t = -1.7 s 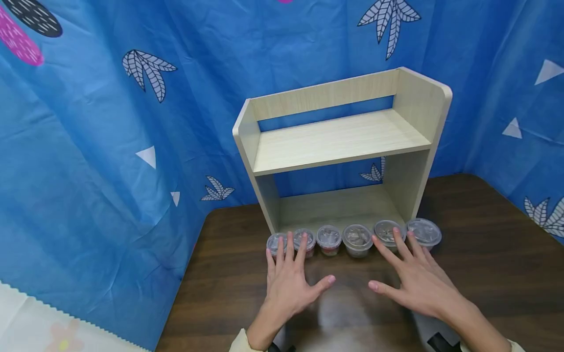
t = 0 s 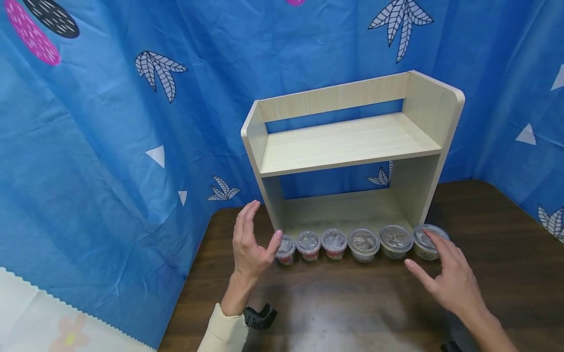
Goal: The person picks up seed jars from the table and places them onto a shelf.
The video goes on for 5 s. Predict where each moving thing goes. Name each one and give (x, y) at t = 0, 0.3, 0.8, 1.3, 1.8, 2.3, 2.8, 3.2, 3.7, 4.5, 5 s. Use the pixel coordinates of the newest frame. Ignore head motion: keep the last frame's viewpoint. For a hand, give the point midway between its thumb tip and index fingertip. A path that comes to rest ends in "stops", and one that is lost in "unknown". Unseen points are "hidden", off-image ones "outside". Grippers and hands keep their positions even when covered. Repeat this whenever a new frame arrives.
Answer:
left hand: (268, 217) (262, 213) (261, 205) (261, 198) (257, 193) (250, 185) (250, 179) (248, 175) (249, 171) (248, 162) (251, 155)
right hand: (418, 246) (424, 244) (431, 244) (441, 245) stops

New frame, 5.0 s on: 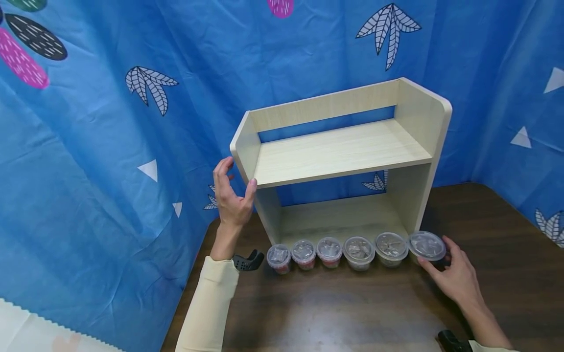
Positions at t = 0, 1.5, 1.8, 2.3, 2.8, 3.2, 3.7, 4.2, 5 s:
left hand: (240, 168) (241, 151) (242, 150) (243, 148) (241, 148) (236, 146) stops

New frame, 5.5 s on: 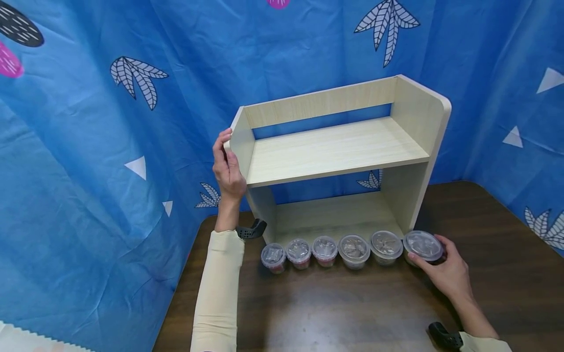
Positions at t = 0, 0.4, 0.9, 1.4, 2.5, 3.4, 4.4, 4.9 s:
wide plastic seed jar with clear lid: (422, 247) (425, 247) (426, 246) (427, 244) (424, 241) (414, 232) (412, 225) (414, 220)
right hand: (429, 247) (433, 246) (434, 245) (434, 241) (433, 239) (421, 229) (419, 223) (421, 218)

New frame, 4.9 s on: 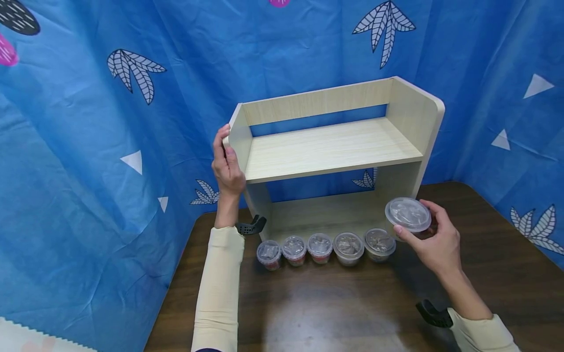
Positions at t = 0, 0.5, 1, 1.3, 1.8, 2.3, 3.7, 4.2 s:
wide plastic seed jar with clear lid: (407, 218) (407, 217) (408, 214) (411, 210) (411, 207) (411, 204) (416, 187) (422, 179)
right hand: (414, 216) (414, 214) (415, 210) (418, 206) (418, 204) (418, 199) (422, 180) (428, 171)

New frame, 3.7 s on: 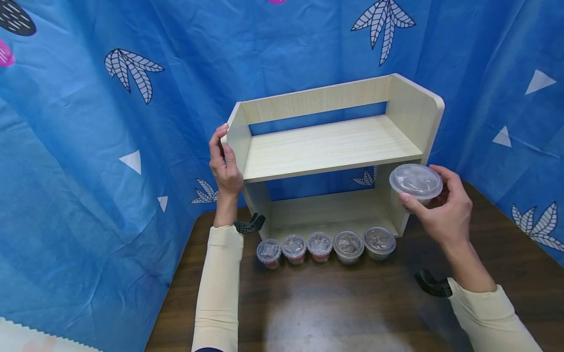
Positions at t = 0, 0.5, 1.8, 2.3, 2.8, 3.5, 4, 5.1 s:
wide plastic seed jar with clear lid: (415, 186) (421, 177) (412, 156) (409, 152) (406, 150) (404, 148) (401, 148) (396, 145)
right hand: (422, 179) (428, 169) (417, 148) (415, 143) (412, 140) (409, 138) (406, 137) (400, 135)

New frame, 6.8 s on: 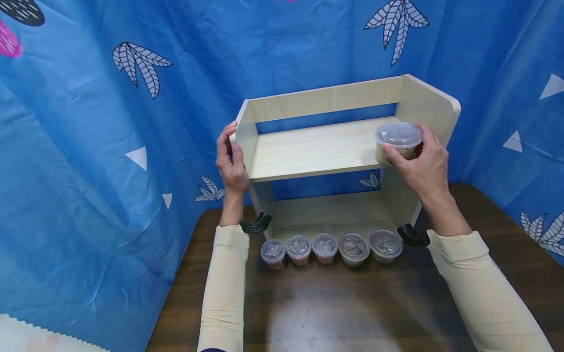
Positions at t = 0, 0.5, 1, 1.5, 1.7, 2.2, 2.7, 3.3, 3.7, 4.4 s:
right hand: (402, 132) (401, 131) (398, 129) (398, 128) (398, 128) (396, 127) (400, 125) (412, 129) (414, 137) (420, 152)

